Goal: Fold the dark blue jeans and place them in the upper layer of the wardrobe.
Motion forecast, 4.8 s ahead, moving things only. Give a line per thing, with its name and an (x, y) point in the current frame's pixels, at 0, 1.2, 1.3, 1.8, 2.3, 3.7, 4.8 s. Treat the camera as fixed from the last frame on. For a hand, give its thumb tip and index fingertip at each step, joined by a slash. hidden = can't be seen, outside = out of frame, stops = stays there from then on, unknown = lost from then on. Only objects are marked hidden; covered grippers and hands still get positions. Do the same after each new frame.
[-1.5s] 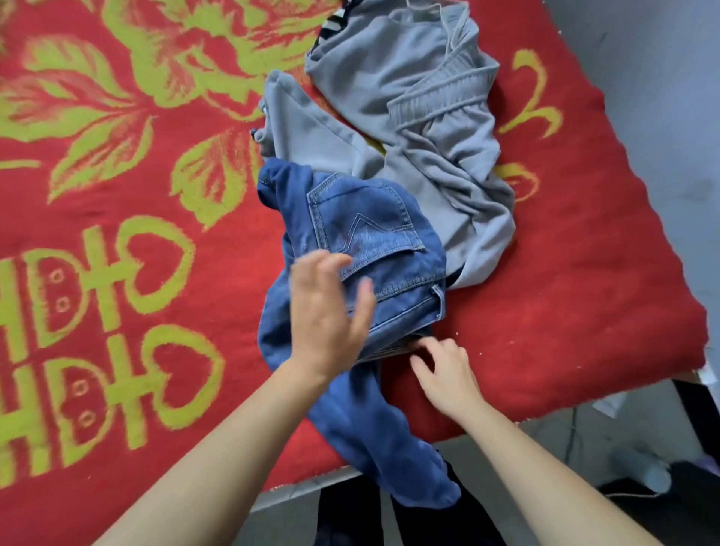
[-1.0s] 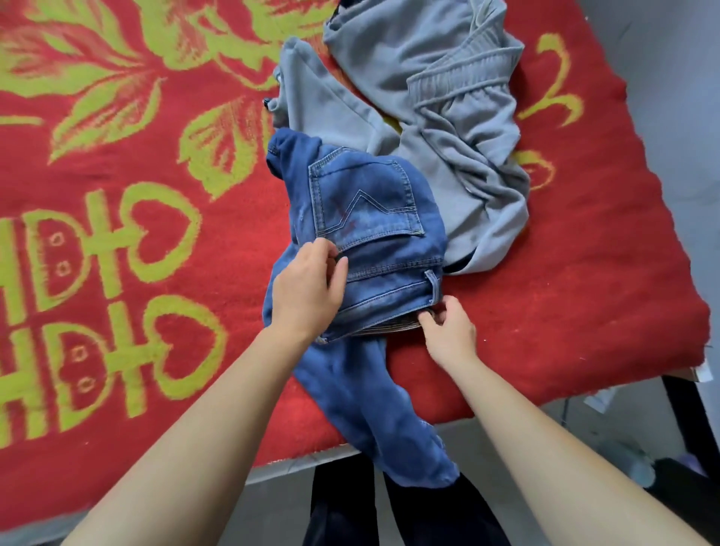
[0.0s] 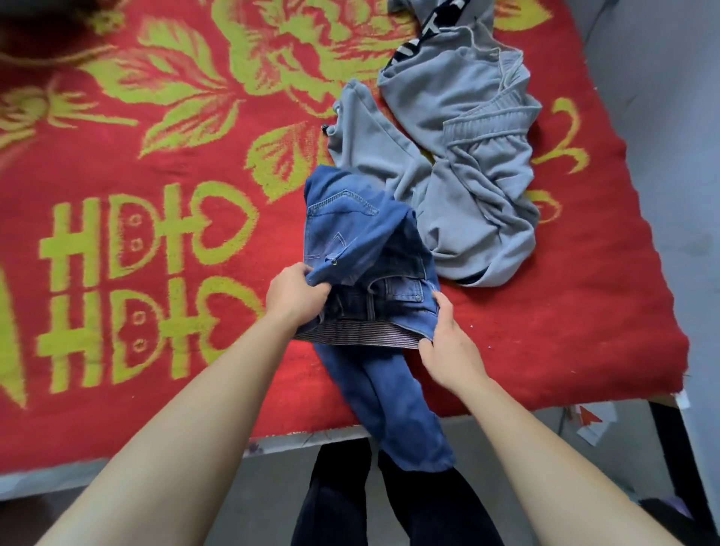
dark blue jeans: (369, 290) hidden hidden hidden hidden outside hidden

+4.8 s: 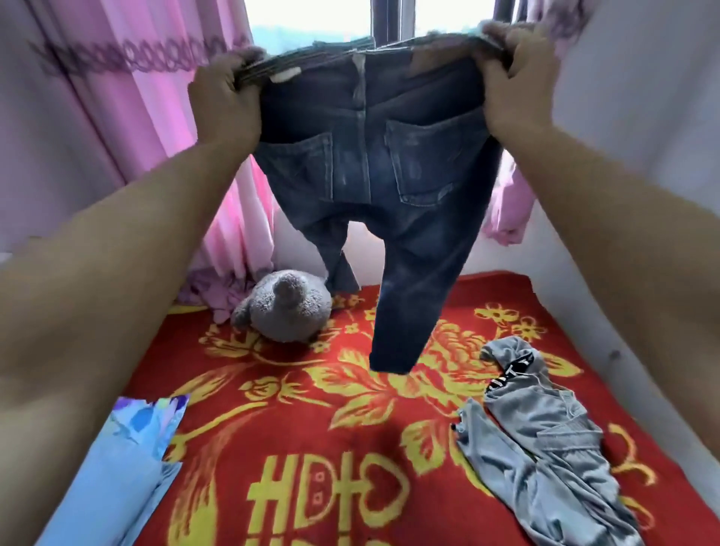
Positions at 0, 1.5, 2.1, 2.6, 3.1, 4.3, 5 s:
dark blue jeans: (382, 175) outside outside outside outside (358, 541) outside
left hand: (261, 79)/(267, 62) outside outside outside (317, 503)/(309, 507) (299, 477)/(298, 459) outside
right hand: (481, 53)/(480, 35) outside outside outside (353, 510)/(354, 492) (336, 479)/(351, 465) outside

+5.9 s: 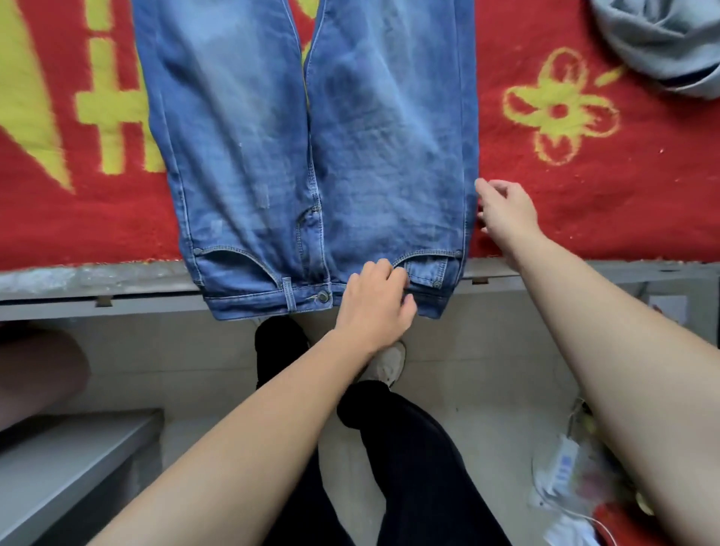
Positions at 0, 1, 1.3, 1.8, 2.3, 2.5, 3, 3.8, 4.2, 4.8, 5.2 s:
dark blue jeans: (321, 146) (299, 108) (299, 139) (309, 159) (311, 169) (310, 169) (305, 143) (305, 143) (320, 133) (333, 147) (333, 138)
left hand: (407, 295)/(397, 286) (344, 276)/(335, 257) (206, 291)/(203, 276) (218, 269)/(222, 285) (196, 265)/(208, 303) (212, 280)/(199, 297) (200, 146)/(190, 108) outside/(159, 1) outside outside outside
right hand: (475, 178)/(479, 185) (377, 12)/outside (171, 64)/(162, 43) (204, 91)/(221, 62) (287, 203)/(302, 241) (299, 221)/(335, 240) (259, 115)/(275, 67) outside outside outside outside

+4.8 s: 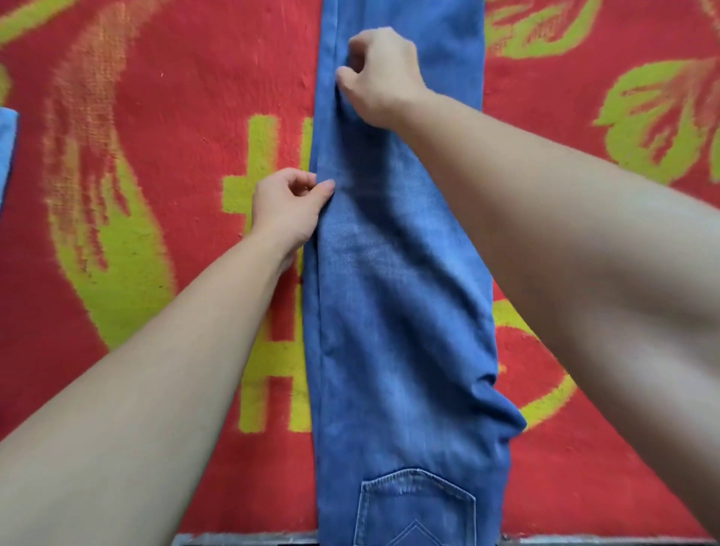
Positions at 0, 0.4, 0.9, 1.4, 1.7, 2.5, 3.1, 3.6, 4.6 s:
dark blue jeans: (403, 259) (399, 241) (399, 241) (396, 133) (401, 141) (413, 137) (441, 275) (407, 351) (405, 298)
left hand: (332, 181)/(325, 183) (355, 105)/(342, 55) (311, 5)/outside (306, 7)/outside (308, 8)/outside outside outside (326, 298)/(351, 284) (400, 83)/(365, 64)
right hand: (357, 71)/(366, 78) (425, 100)/(450, 48) outside outside outside outside (569, 14)/outside (462, 316)/(444, 287) (488, 56)/(495, 87)

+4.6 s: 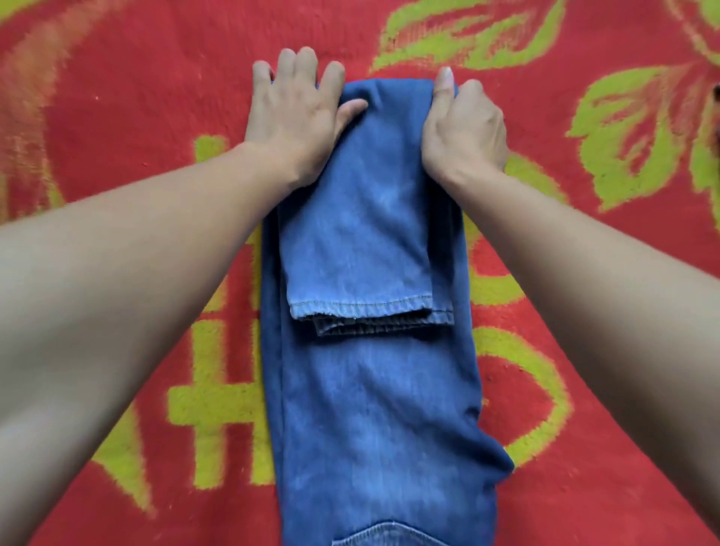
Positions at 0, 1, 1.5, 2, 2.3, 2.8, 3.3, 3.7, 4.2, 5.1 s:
dark blue jeans: (377, 326) (378, 338) outside (381, 472) (386, 481) (389, 345) (387, 340) (391, 328) outside (399, 488)
left hand: (356, 98)/(320, 79) (312, 99)/(314, 57) outside (323, 433)/(250, 411) (334, 416)/(325, 409) (344, 214)/(323, 212) (330, 168)/(326, 167) (319, 128)/(306, 127) outside/(287, 464) (400, 536)/(358, 413)
right hand: (447, 67)/(460, 99) (427, 113)/(456, 66) outside/(535, 513) (464, 461)/(513, 400) (447, 442)/(443, 428) (472, 220)/(504, 213) (461, 195)/(455, 199) (494, 196)/(494, 163) outside/(608, 439) (441, 489)/(491, 413)

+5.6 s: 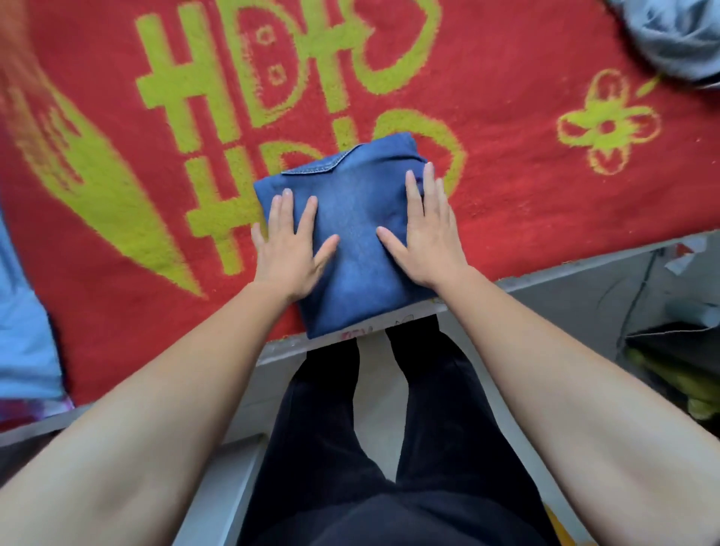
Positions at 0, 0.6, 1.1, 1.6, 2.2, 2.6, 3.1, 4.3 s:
left hand: (335, 238)/(306, 199) (356, 202)/(325, 170) (313, 243)/(310, 226) unknown
right hand: (380, 231)/(414, 175) (378, 287)/(384, 285) (403, 246)/(399, 243) unknown

